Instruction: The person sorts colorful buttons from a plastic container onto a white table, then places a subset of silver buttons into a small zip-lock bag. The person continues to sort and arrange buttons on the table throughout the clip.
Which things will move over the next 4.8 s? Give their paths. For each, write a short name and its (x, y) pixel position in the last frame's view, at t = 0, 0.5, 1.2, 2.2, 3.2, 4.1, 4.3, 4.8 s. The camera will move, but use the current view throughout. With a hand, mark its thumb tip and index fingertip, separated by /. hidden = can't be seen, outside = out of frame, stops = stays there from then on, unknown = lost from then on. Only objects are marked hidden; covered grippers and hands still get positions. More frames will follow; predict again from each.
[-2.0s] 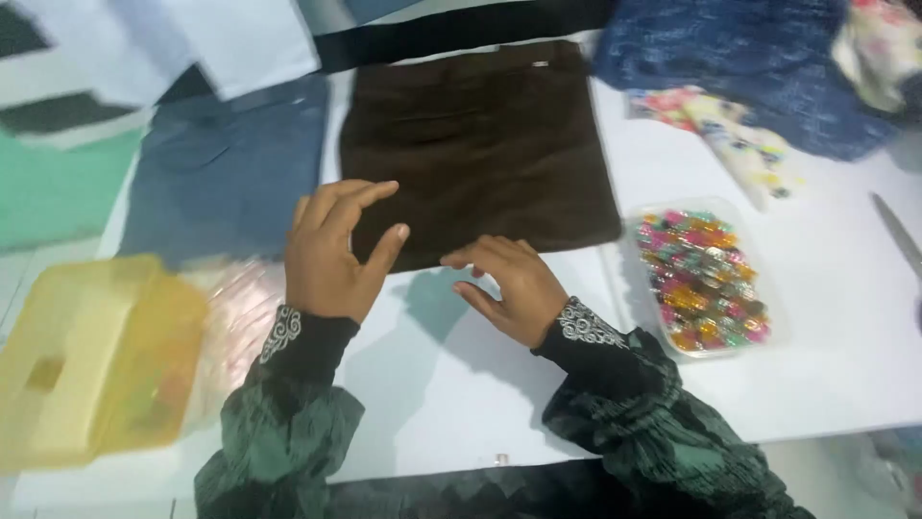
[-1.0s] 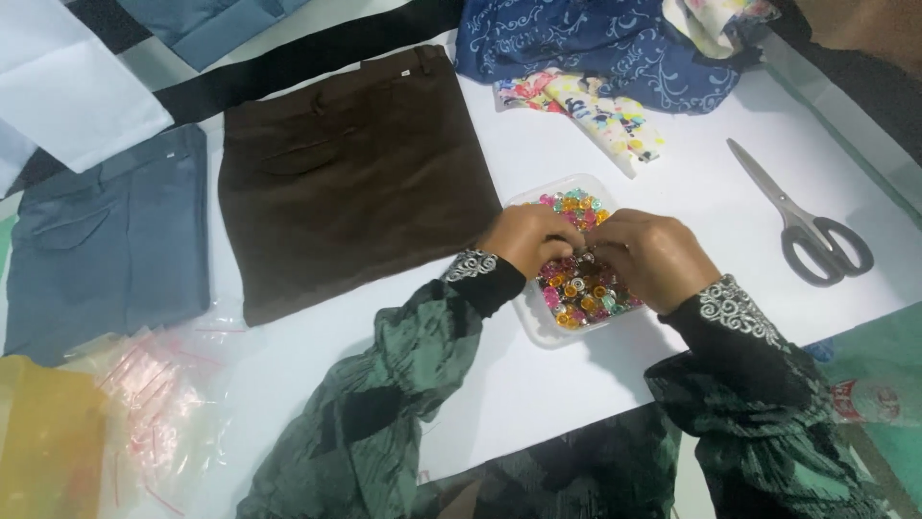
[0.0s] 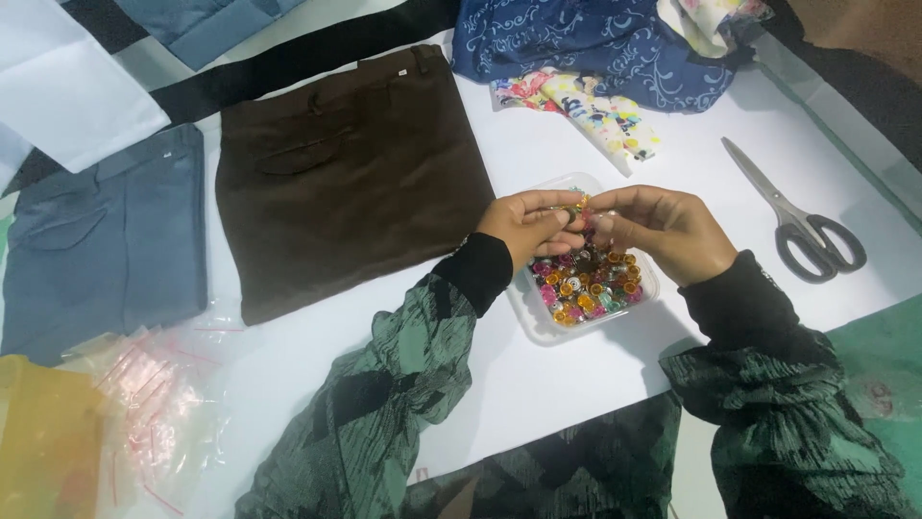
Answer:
bunch of silver buttons: hidden hidden hidden hidden hidden (568, 218) (566, 216) (458, 268)
left hand: (564, 218)/(579, 197) (566, 253)/(561, 238) (570, 221)/(566, 218) (548, 207)/(564, 174) (561, 235)/(551, 230) (556, 203)/(571, 200) (556, 206)/(569, 202) (434, 270)/(467, 267)
right hand: (598, 226)/(590, 207) (581, 239)/(566, 227) (589, 230)/(571, 223) (592, 214)/(580, 191) (594, 233)/(584, 226) (597, 206)/(586, 199) (592, 206)/(579, 199) (547, 264)/(531, 265)

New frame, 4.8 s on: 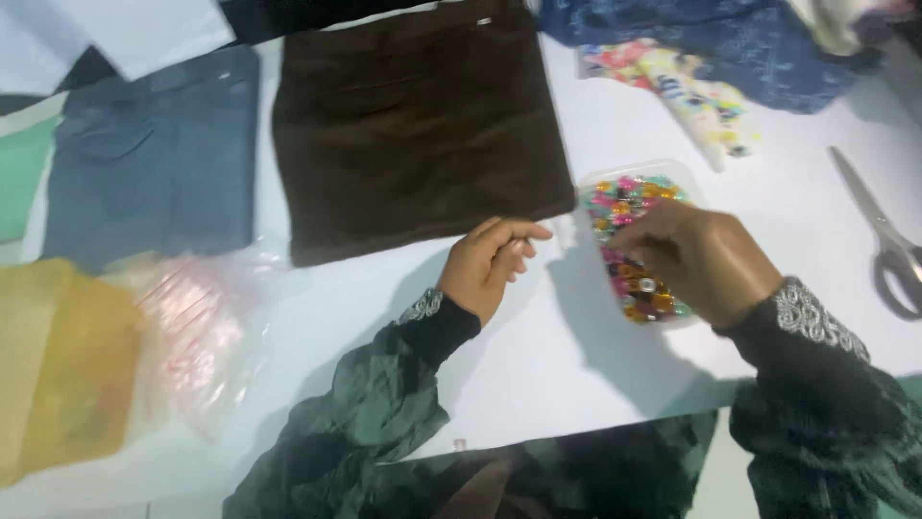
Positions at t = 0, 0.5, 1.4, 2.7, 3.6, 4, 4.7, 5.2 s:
bunch of silver buttons: (532, 238) (423, 272) (428, 282) (441, 291) stops
left hand: (514, 235)/(544, 238) (410, 277)/(421, 239) (420, 285)/(423, 243) (414, 292)/(412, 270) (416, 296)/(411, 273) (426, 303)/(423, 266) (523, 270)/(524, 241) (663, 257)/(653, 234)
right hand: (633, 248)/(615, 246) (437, 273)/(427, 267) (431, 277)/(429, 273) (445, 268)/(438, 263) (443, 292)/(434, 269) (433, 288)/(424, 275) (641, 243)/(628, 231) (701, 248)/(687, 238)

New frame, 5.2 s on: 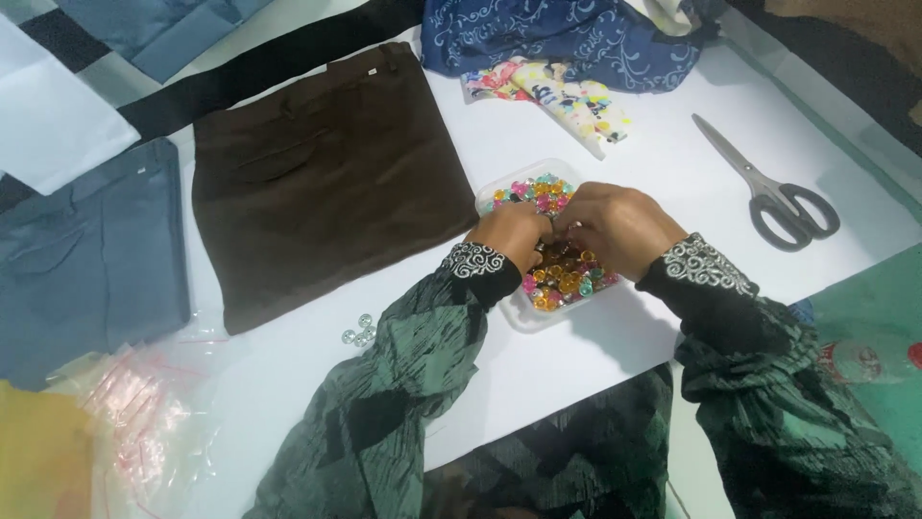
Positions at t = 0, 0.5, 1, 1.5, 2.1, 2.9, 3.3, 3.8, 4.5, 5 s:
left hand: (554, 249)/(545, 230) (542, 216)/(548, 201) (526, 203)/(536, 187) (530, 200)/(529, 194) (533, 247)/(530, 242) (541, 235)/(544, 213) (551, 217)/(540, 200) (536, 208)/(532, 211) (546, 196)/(538, 204) (520, 194)/(517, 185)
right hand: (570, 235)/(558, 229) (569, 248)/(550, 244) (550, 247)/(541, 246) (580, 174)/(566, 165) (569, 235)/(562, 224) (571, 234)/(567, 227) (574, 194)/(574, 203) (575, 234)/(562, 212) (560, 194)/(565, 203) (555, 177)/(537, 188)

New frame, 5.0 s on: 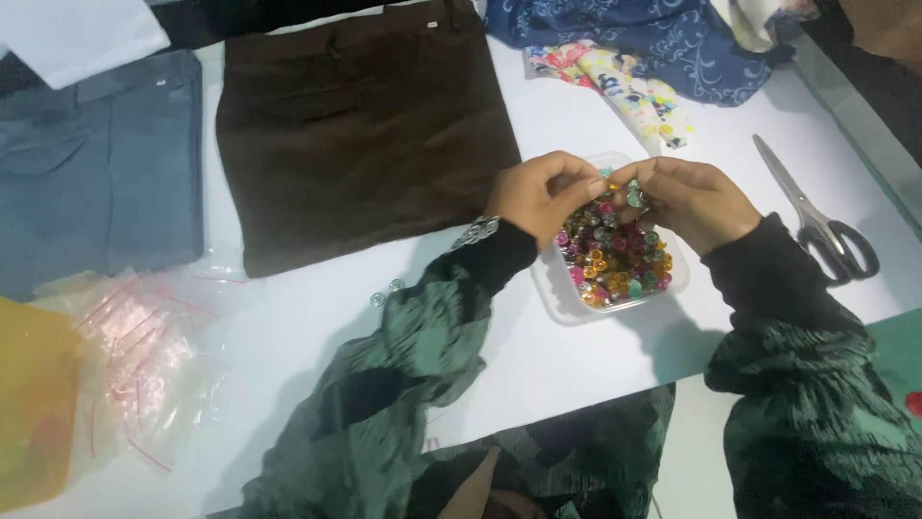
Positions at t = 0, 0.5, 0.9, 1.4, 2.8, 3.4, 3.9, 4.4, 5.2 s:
left hand: (600, 184)/(596, 174) (368, 277)/(373, 276) (367, 313)/(365, 282) (369, 301)/(370, 284) (373, 317)/(365, 276) stops
right hand: (636, 173)/(611, 181) (441, 256)/(427, 256) (393, 287)/(375, 274) (404, 282)/(376, 265) (403, 289)/(404, 281) (396, 289)/(389, 272) (383, 294)/(372, 278) (378, 300)/(364, 284) (382, 294)/(367, 282)

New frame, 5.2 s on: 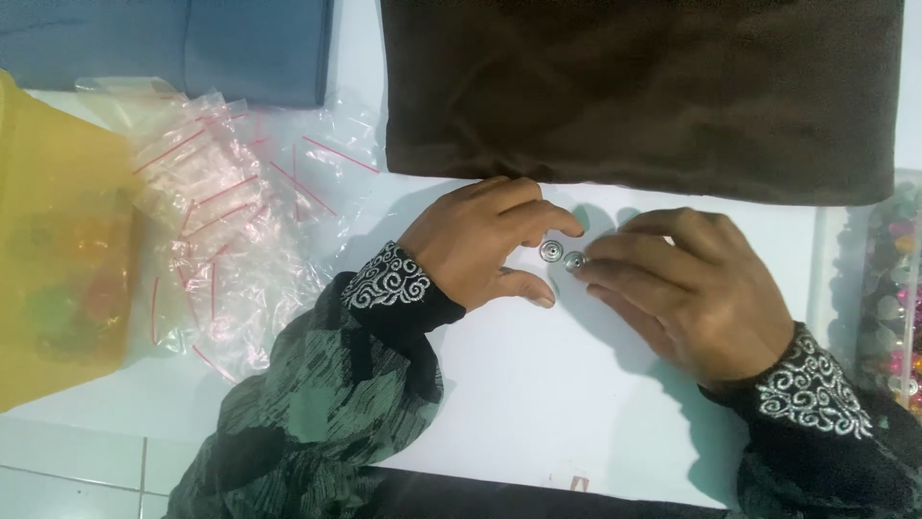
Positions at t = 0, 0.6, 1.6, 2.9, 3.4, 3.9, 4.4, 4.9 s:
bunch of silver buttons: (573, 261) hidden hidden (600, 278) stops
left hand: (548, 304)/(568, 236) (604, 305)/(618, 242) outside (548, 250)/(565, 228) (536, 264)/(557, 250) (532, 311)/(544, 210) (548, 297)/(558, 246) (549, 295)/(560, 246)
right hand: (592, 287)/(582, 266) (654, 311)/(670, 296) outside (720, 361)/(703, 363) (623, 281)/(586, 292) (659, 310)/(644, 233) (671, 258)/(649, 232) (694, 251)/(669, 264)

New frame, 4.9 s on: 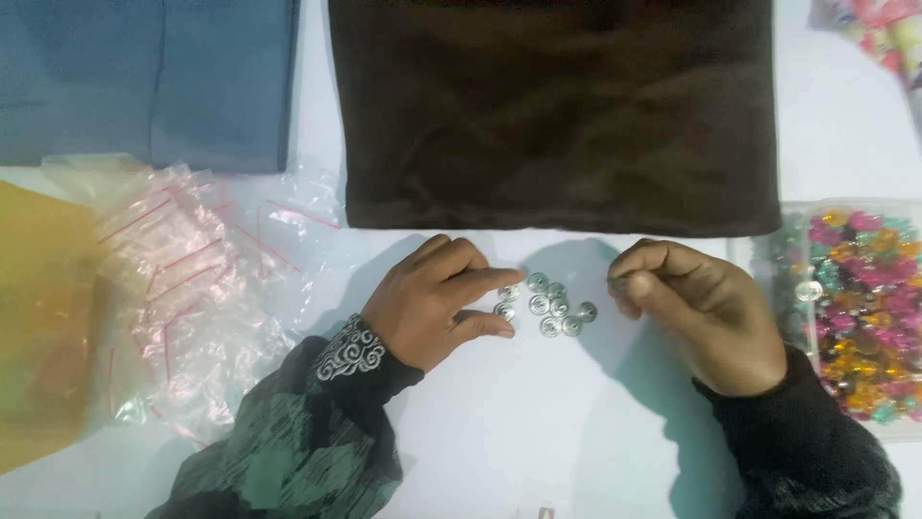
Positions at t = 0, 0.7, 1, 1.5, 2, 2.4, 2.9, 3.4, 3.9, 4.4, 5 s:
bunch of silver buttons: (556, 306) (556, 306) (556, 306) (556, 306) (556, 306) (556, 306) (556, 306) (556, 306) (547, 302) (541, 304) (549, 323)
right hand: (631, 278)/(612, 290) (755, 344)/(741, 317) outside (841, 302)/(838, 288) (899, 330)/(860, 328) (594, 292)/(594, 282) (597, 296)/(592, 286) (594, 304)/(589, 286) (567, 327)/(564, 303) (551, 299)/(529, 271) (538, 341)/(529, 305)

